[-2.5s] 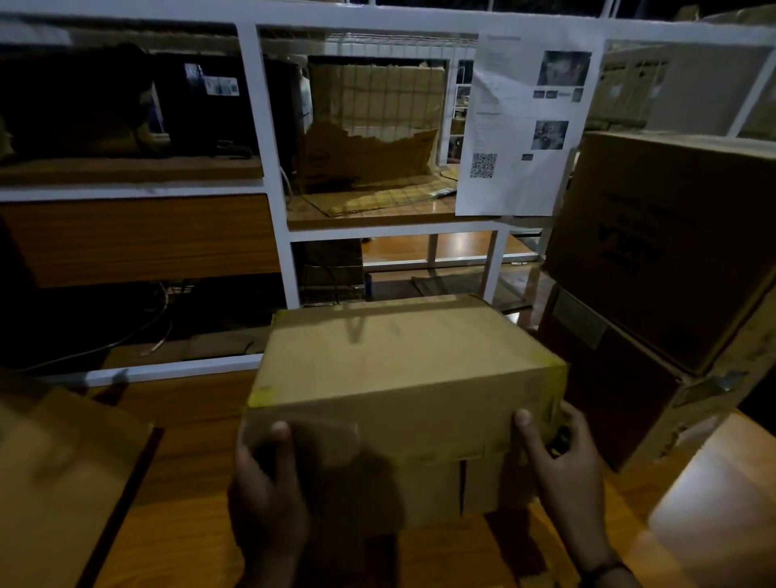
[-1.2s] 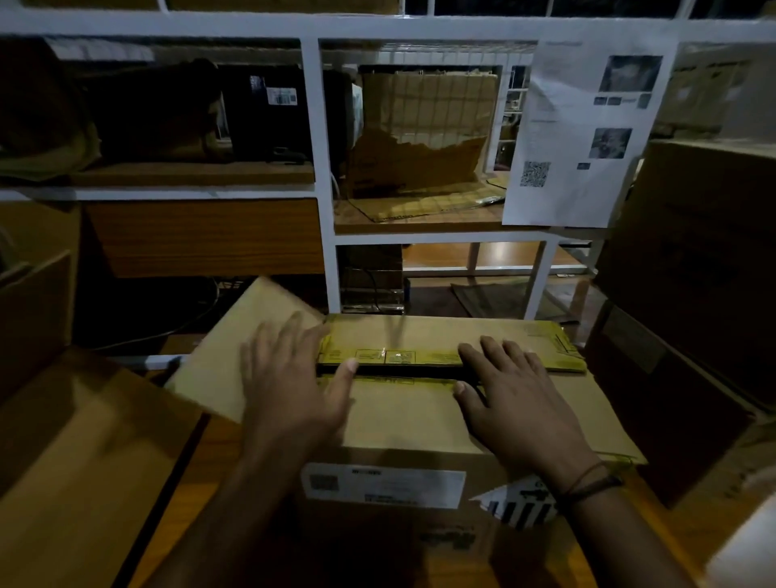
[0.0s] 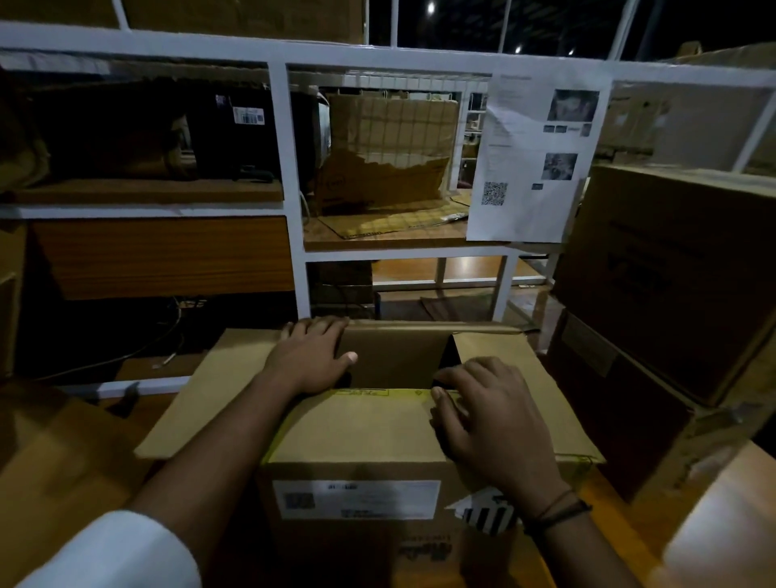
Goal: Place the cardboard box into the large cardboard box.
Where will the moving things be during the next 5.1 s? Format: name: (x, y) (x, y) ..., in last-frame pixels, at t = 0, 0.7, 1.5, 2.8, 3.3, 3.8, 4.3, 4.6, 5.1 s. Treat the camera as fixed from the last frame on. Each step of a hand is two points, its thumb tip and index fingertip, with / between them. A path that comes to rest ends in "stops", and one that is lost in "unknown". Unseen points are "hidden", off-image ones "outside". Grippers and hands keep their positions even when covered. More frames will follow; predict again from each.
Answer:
cardboard box with yellow tape and hazard label: (406, 449) (407, 446) (412, 436) (414, 403) (437, 406) (419, 413) (421, 412) (423, 417) (418, 432)
left hand: (356, 350)/(348, 312) (352, 349)/(343, 309) (358, 337)/(365, 332) (391, 435)/(365, 427) (361, 416)/(361, 401) (317, 424)/(299, 405) (349, 479)/(295, 405) (358, 507)/(340, 437) (343, 519)/(330, 440)
right hand: (435, 395)/(436, 384) (526, 365)/(568, 329) (421, 410)/(434, 379) (427, 453)/(454, 426) (467, 524)/(447, 423) (477, 358)/(515, 304) (473, 475)/(532, 406) (471, 490)/(526, 406) (476, 495)/(523, 391)

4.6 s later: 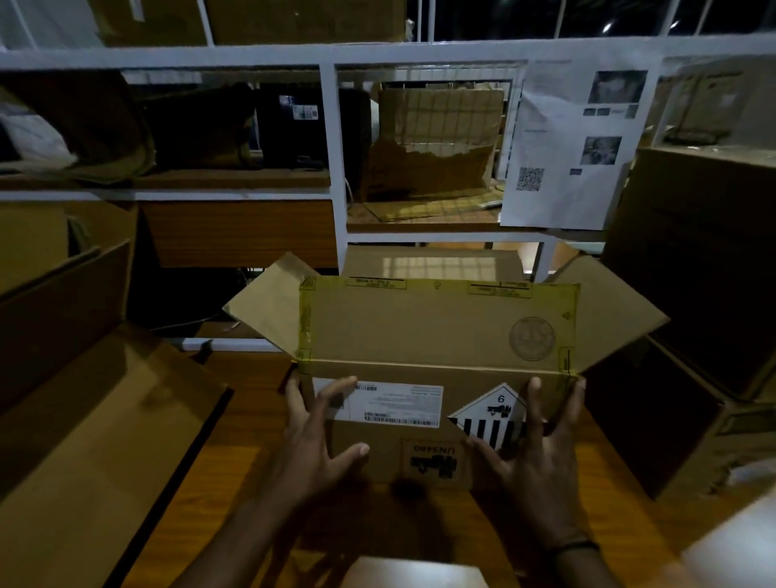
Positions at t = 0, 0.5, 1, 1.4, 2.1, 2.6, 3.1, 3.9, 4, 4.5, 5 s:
cardboard box with yellow tape and hazard label: (430, 376) (417, 379) (324, 291) (194, 127) outside outside outside outside outside outside outside
left hand: (369, 446)/(354, 379) (349, 441)/(340, 373) (231, 368)/(215, 275) (74, 225)/(18, 62) outside outside outside outside outside outside outside
right hand: (471, 446)/(531, 376) (464, 439)/(520, 356) (403, 374)/(473, 255) (331, 248)/(421, 61) outside outside outside outside outside outside outside

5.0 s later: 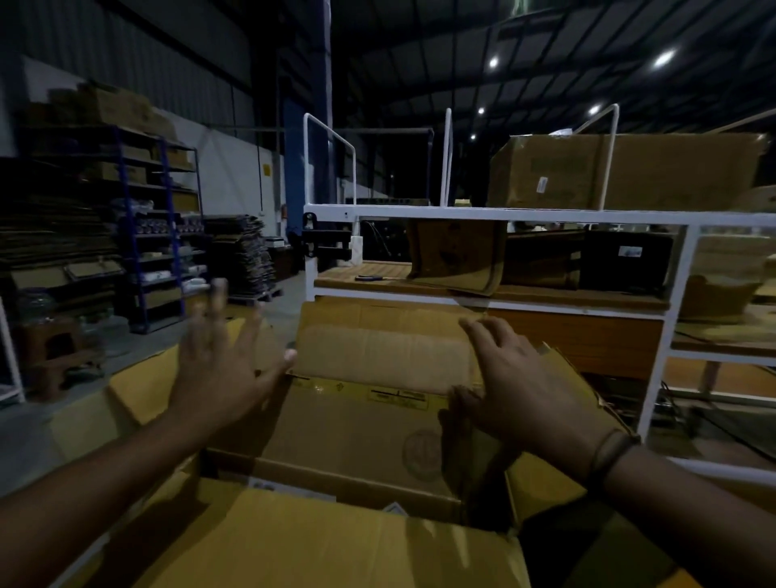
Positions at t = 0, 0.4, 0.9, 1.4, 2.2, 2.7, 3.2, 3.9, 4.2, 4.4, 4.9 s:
cardboard box with yellow tape and hazard label: (370, 424) (365, 427) (352, 425) (346, 419) (354, 425) (352, 427) (349, 426) (336, 422) (329, 423) (327, 422) (348, 427)
left hand: (295, 351)/(263, 306) (311, 422)/(301, 392) (282, 467)/(294, 470) (303, 507)/(333, 445) (267, 450)/(267, 420) (272, 448)/(267, 423) (275, 450)/(261, 431) (269, 453)/(256, 426) (267, 454)/(256, 427) (263, 454)/(255, 428) (311, 418)/(303, 386)
right hand: (447, 388)/(455, 311) (404, 471)/(400, 405) (389, 504)/(377, 462) (396, 513)/(377, 452) (410, 453)/(446, 456) (384, 455)/(419, 473) (390, 455)/(433, 445) (393, 471)/(440, 464) (411, 480)/(450, 459) (409, 476)/(446, 454) (424, 479)/(451, 461)

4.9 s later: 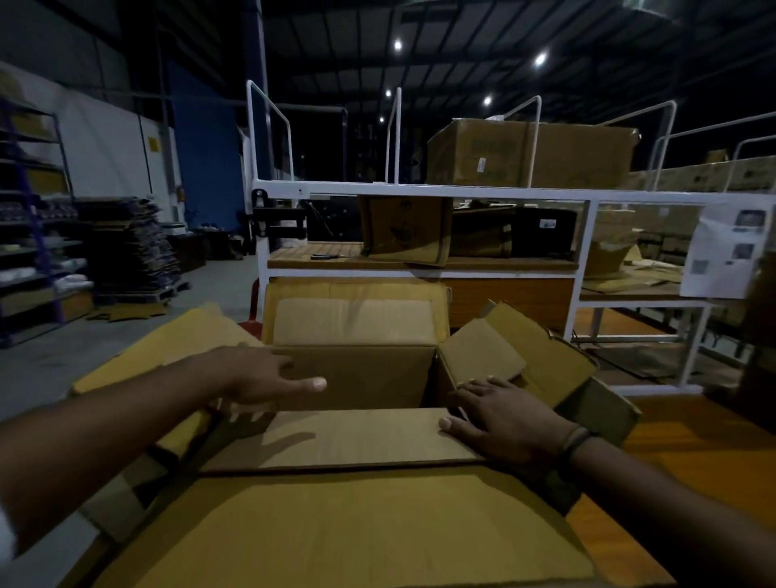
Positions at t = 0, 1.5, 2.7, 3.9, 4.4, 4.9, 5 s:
Dabur Amla cardboard box: (764, 297) (764, 297) (764, 297) outside outside outside outside
cardboard box with blue tape marked 133202: (754, 376) (754, 376) (754, 376) outside outside outside outside
left hand: (327, 383)/(298, 360) outside outside outside outside outside/(766, 375) outside/(758, 370)
right hand: (441, 416)/(451, 403) outside outside outside outside outside outside

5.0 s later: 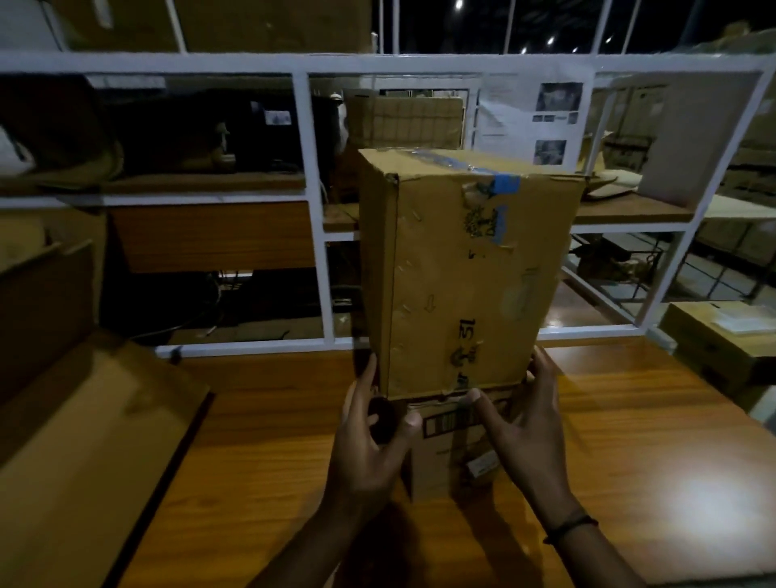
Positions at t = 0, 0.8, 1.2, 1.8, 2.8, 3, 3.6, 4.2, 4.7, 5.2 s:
Dabur Amla cardboard box: (464, 276) (222, 413) (240, 416) (257, 383) (254, 382) (254, 385) (244, 389) (242, 384) (262, 387) (254, 396)
cardboard box with blue tape marked 133202: (451, 443) (443, 389) stops
left hand: (419, 411)/(373, 350) (125, 360)/(99, 307) (190, 327)/(119, 278) (261, 343)/(201, 295) (189, 336)/(227, 332) (173, 328)/(219, 328) (219, 355)/(238, 359) (239, 362)/(228, 414) (242, 364)/(210, 409) (189, 351)/(187, 381)
right hand: (471, 390)/(527, 342) (280, 341)/(318, 300) (278, 312)/(307, 276) (253, 360)/(266, 330) (248, 343)/(266, 368) (242, 326)/(260, 344) (217, 430)/(232, 431) (192, 413)/(226, 379) (330, 379)/(326, 339) (301, 407)/(270, 378)

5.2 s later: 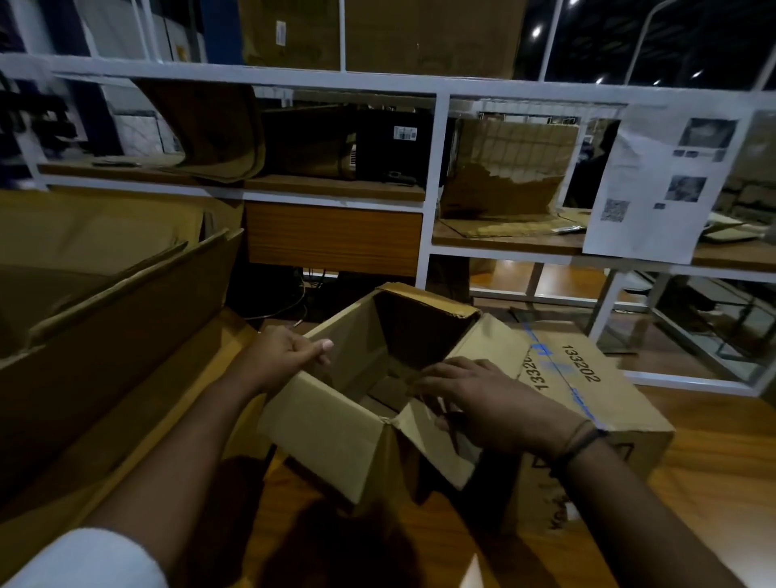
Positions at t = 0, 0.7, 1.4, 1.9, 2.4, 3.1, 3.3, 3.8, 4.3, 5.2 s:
Dabur Amla cardboard box: (388, 394) (392, 388) (358, 386) (347, 375) (365, 375) (360, 388) (363, 388) (373, 383) (405, 296) (247, 54)
left hand: (330, 342)/(321, 369) (330, 356)/(340, 382) (357, 363)/(309, 396) (300, 347)/(279, 379) (279, 321)/(304, 332) (294, 425)/(266, 366) (297, 442)/(287, 387) (329, 441)/(307, 363) (344, 364)/(321, 258) (96, 142)/outside
right hand: (440, 412)/(409, 379) (352, 419)/(358, 379) (372, 402)/(411, 352) (384, 385)/(427, 342) (437, 399)/(477, 365) (433, 399)/(452, 364) (417, 439)/(457, 393) (408, 434)/(456, 361) (451, 341)/(486, 269) (338, 177)/(391, 51)

